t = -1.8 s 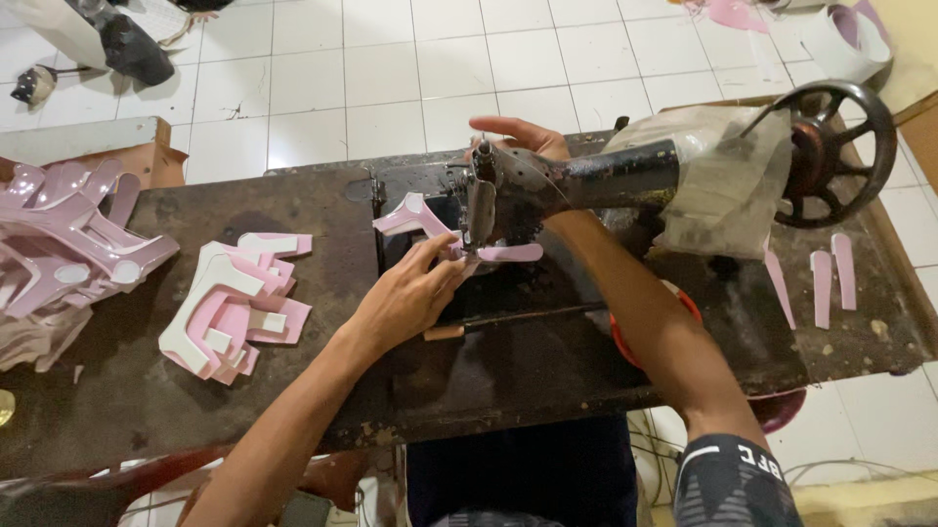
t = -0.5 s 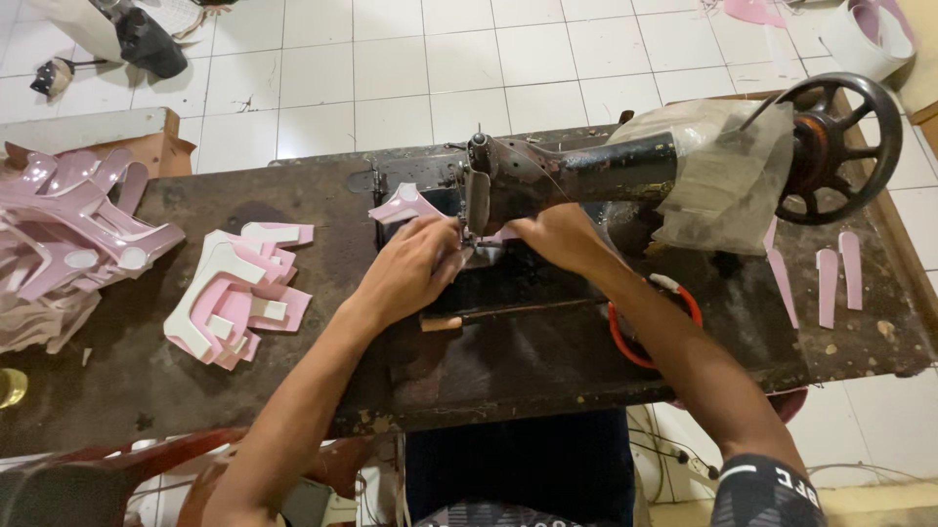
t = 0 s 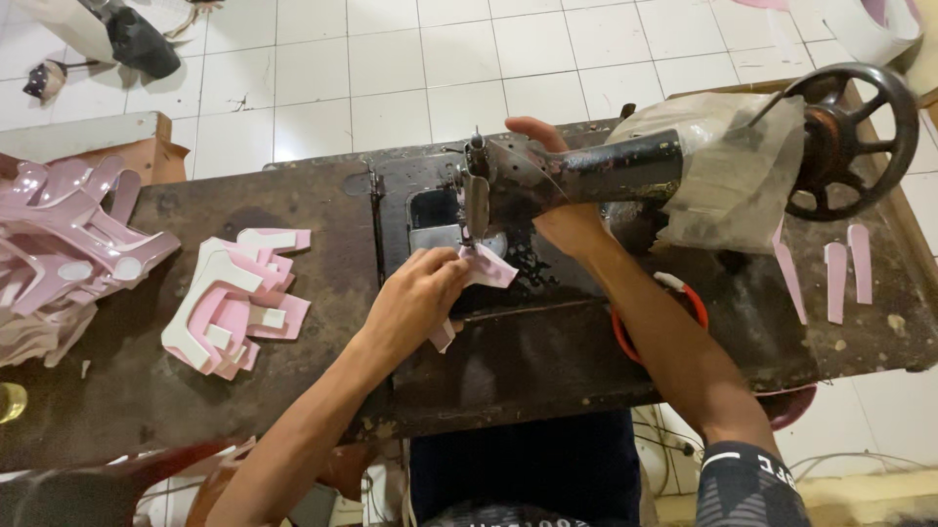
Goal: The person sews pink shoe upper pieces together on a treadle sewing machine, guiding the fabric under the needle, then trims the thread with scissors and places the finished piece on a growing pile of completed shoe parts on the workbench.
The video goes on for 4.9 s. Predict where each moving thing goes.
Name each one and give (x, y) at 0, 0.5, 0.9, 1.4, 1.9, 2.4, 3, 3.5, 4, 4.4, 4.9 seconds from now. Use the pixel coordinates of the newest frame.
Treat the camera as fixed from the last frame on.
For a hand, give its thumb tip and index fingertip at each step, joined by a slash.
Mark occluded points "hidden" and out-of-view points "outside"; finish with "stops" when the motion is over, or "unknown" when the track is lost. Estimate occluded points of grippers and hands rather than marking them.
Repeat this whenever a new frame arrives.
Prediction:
pink and white shoe upper piece with strap: (472, 274) (475, 272) (474, 268) (476, 266) (475, 262) (521, 283) (521, 282) (519, 279) (521, 276) (519, 280) (491, 242)
left hand: (462, 283)/(464, 265) (463, 282)/(466, 264) (459, 273)/(460, 261) (460, 268)/(459, 259) (460, 267)/(459, 259) (478, 278)/(473, 269) (455, 250)/(455, 247) (449, 251)/(452, 246) (454, 251)/(452, 245) (453, 251)/(451, 244) (469, 273)/(453, 267)
right hand: (509, 174)/(512, 123) (512, 205)/(508, 180) (511, 207)/(506, 190) (509, 209)/(503, 194) (508, 208)/(505, 196) (510, 206)/(507, 179) (505, 210)/(499, 196) (506, 211)/(503, 204) (509, 207)/(503, 197) (507, 203)/(503, 193) (507, 205)/(508, 169)

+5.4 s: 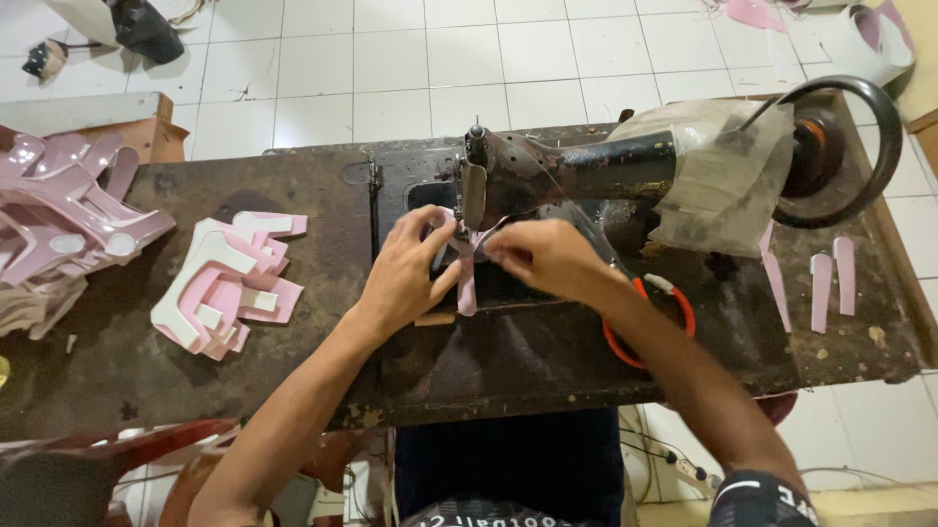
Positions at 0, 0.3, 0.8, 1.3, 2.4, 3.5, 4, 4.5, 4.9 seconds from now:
pink and white shoe upper piece with strap: (467, 252) (467, 246) (454, 206) (469, 245) (413, 187) (374, 313) (407, 329) (480, 299) (479, 277)
left hand: (458, 266)/(453, 222) (466, 280)/(454, 222) (470, 277)/(458, 222) (463, 261)/(457, 221) (464, 260)/(456, 225) (482, 290)/(460, 253) (472, 292)/(470, 265) (474, 296)/(474, 264) (474, 275)/(464, 243)
right hand: (500, 255)/(494, 245) (499, 267)/(485, 254) (503, 267)/(488, 252) (515, 230)/(509, 226) (511, 207)/(504, 212) (511, 222)/(510, 219) (510, 216)/(509, 214) (509, 272)/(489, 258) (509, 269)/(489, 255)

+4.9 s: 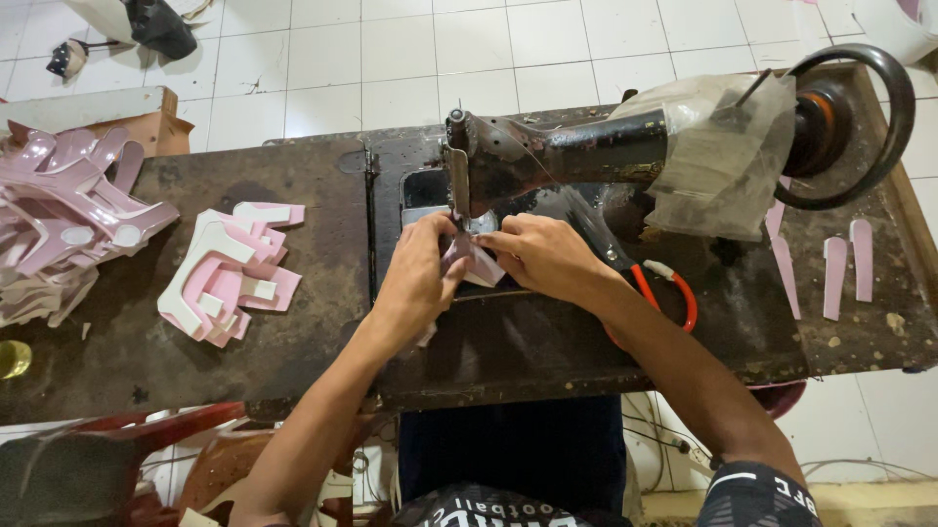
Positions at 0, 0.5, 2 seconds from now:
pink and white shoe upper piece with strap: (467, 263) (468, 250) (404, 190)
left hand: (462, 262)/(451, 229) (456, 245)/(448, 224) (453, 235)/(440, 215)
right hand: (498, 255)/(478, 242) (499, 254)/(480, 240) (809, 122)/(829, 94)

